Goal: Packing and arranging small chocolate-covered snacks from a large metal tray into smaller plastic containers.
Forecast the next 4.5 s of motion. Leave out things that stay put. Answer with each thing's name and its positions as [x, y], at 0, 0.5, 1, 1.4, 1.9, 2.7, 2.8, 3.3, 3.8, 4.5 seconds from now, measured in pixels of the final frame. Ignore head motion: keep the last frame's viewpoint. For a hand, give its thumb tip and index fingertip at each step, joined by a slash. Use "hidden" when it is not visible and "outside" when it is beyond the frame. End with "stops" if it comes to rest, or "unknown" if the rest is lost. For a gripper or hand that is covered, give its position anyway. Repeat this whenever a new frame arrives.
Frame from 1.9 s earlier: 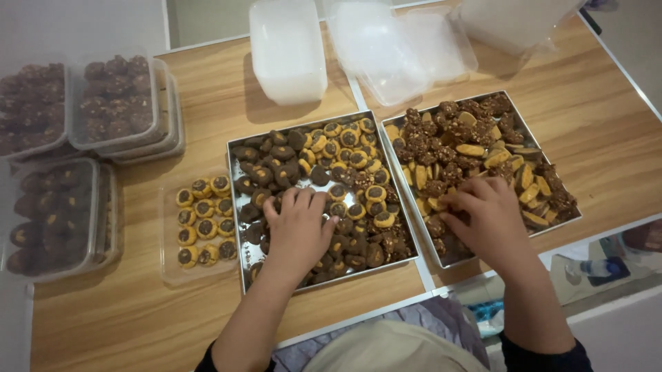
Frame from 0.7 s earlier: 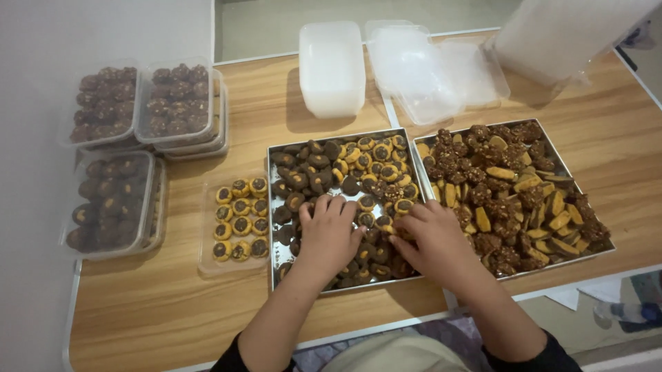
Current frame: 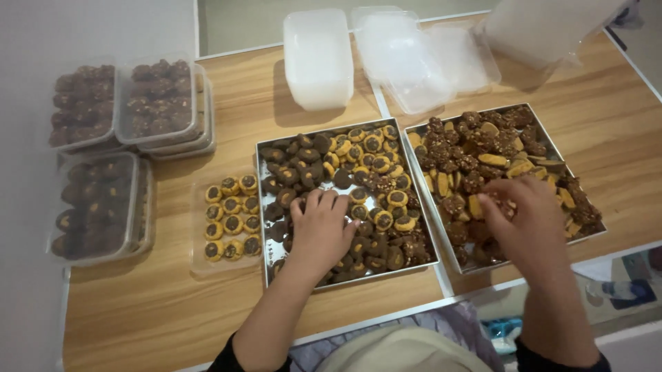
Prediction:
chocolate nut cluster: hidden [478, 233] [480, 234] [508, 204] hidden hidden hidden hidden hidden hidden
chocolate nut cluster: hidden [456, 234] [456, 234] [456, 234] [457, 234] [511, 175] stops
chocolate nut cluster: [460, 254] [460, 254] [460, 254] [460, 254] [460, 254] [460, 254] [460, 254] [468, 255] [488, 222] hidden
right hand: [481, 200]/[485, 196] [485, 248]/[489, 245] [475, 247]/[481, 225] [496, 214]/[510, 197] [472, 247]/[456, 226] [509, 191]/[518, 174] [493, 227]/[486, 214] [467, 258]/[457, 244] [483, 229]/[477, 227] [506, 212]/[515, 209]

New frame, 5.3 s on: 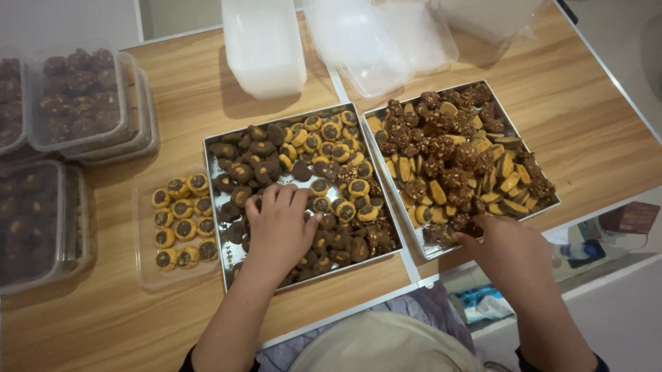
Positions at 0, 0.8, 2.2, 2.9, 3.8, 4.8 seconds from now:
chocolate nut cluster: [433, 234] [433, 234] [432, 235] [480, 178] [480, 181] hidden
right hand: [455, 236]/[479, 227] [452, 237]/[471, 223] [432, 248]/[430, 228] [480, 170]/[483, 176] [453, 241]/[465, 235] [431, 245]/[452, 240]

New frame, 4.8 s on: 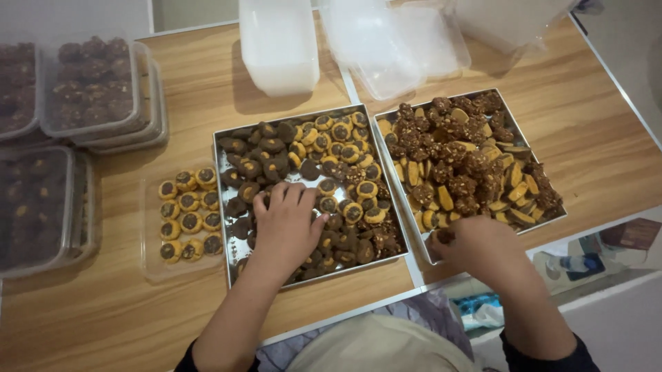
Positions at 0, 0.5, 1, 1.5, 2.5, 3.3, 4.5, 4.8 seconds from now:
yellow cookie with chocolate center: [445, 237] [406, 188] [367, 171] [366, 171] [366, 171] hidden hidden hidden
yellow cookie with chocolate center: hidden hidden hidden [435, 219] [385, 198] [349, 169] hidden hidden
yellow cookie with chocolate center: hidden hidden hidden hidden hidden hidden [352, 155] [369, 176]
right hand: [436, 250]/[457, 246] [397, 205]/[416, 189] [364, 188]/[374, 177] [438, 236]/[433, 214] [387, 218]/[383, 194] [352, 179]/[350, 165] [356, 164]/[352, 155] [358, 184]/[359, 169]

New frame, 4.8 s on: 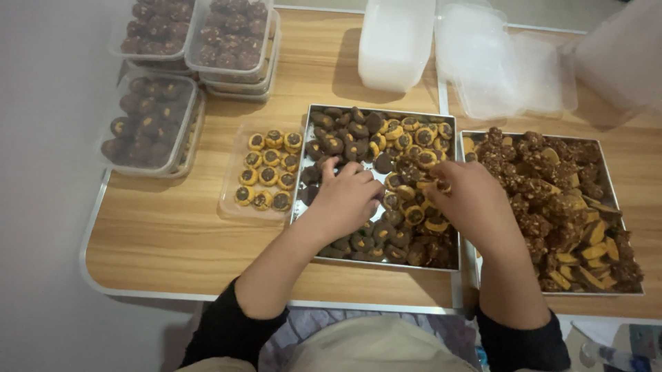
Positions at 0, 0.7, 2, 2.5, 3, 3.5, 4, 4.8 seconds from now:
yellow cookie with chocolate center: [442, 186] [392, 187] [251, 132] [256, 137] stops
yellow cookie with chocolate center: hidden hidden hidden hidden hidden [410, 192] [408, 190] [378, 197]
left hand: [376, 204]/[375, 198] [395, 202]/[396, 171] [257, 149]/[254, 126] [261, 151]/[257, 130] [260, 145]/[255, 132] [255, 142]/[251, 133] [292, 135]/[291, 131] [383, 216]/[379, 193]
right hand: [429, 190]/[433, 176] [399, 203]/[401, 185] [404, 198]/[401, 168] [404, 201]/[398, 174] [411, 187]/[413, 169] [416, 194]/[422, 187] [409, 195]/[416, 189] [387, 200]/[383, 197]

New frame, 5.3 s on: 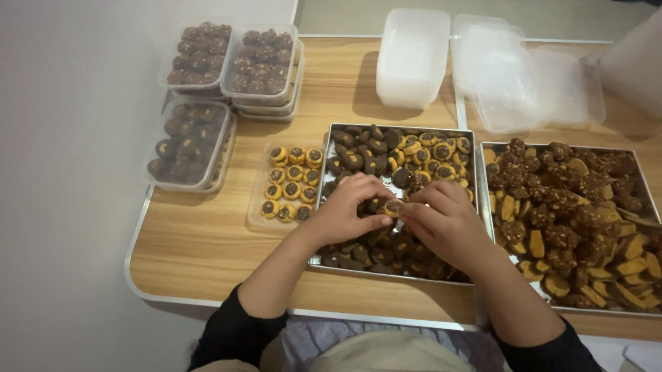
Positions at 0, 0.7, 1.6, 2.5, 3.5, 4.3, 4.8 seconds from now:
yellow cookie with chocolate center: [393, 208] [316, 149] [299, 172] hidden hidden hidden hidden
left hand: [396, 225]/[395, 201] [325, 165]/[312, 146] [309, 184]/[307, 168] [311, 182]/[309, 166] [313, 175]/[310, 165] [303, 156]/[301, 148] [312, 151]/[317, 152]
right hand: [402, 215]/[400, 211] [402, 220]/[405, 209] [404, 222]/[401, 210] [419, 212]/[416, 210] [454, 199]/[429, 196] [448, 224]/[446, 209] [452, 224]/[452, 216]

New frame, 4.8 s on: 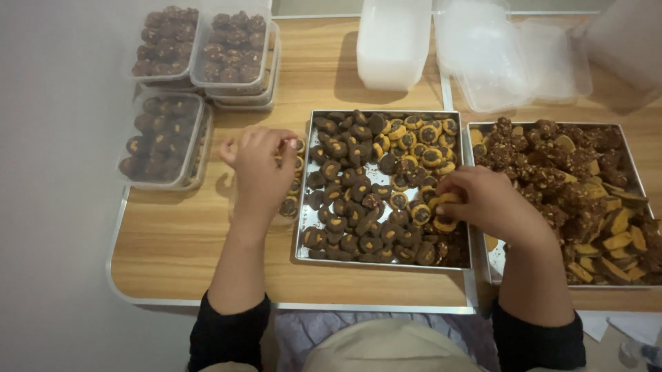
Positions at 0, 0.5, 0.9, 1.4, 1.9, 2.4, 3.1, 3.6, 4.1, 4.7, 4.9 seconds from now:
yellow cookie with chocolate center: [446, 200] [421, 189] [406, 200] [401, 208] [274, 167] [276, 176] [275, 179] hidden hidden hidden hidden
left hand: [293, 141]/[299, 142] [374, 193]/[372, 179] [405, 213]/[403, 185] [405, 225]/[400, 194] [276, 183]/[272, 161] [286, 200]/[290, 176] [292, 198]/[283, 166] [294, 167]/[293, 160] [294, 166]/[294, 160] [292, 159]/[291, 154] [291, 156]/[288, 151]
right hand: [440, 209]/[441, 201] [421, 196]/[423, 178] [417, 204]/[416, 166] [413, 213]/[408, 171] [415, 206]/[415, 165] [413, 207]/[410, 171] [418, 194]/[418, 169] [422, 186]/[420, 169] [427, 180]/[421, 174] [420, 233]/[418, 208] [425, 231]/[420, 209]

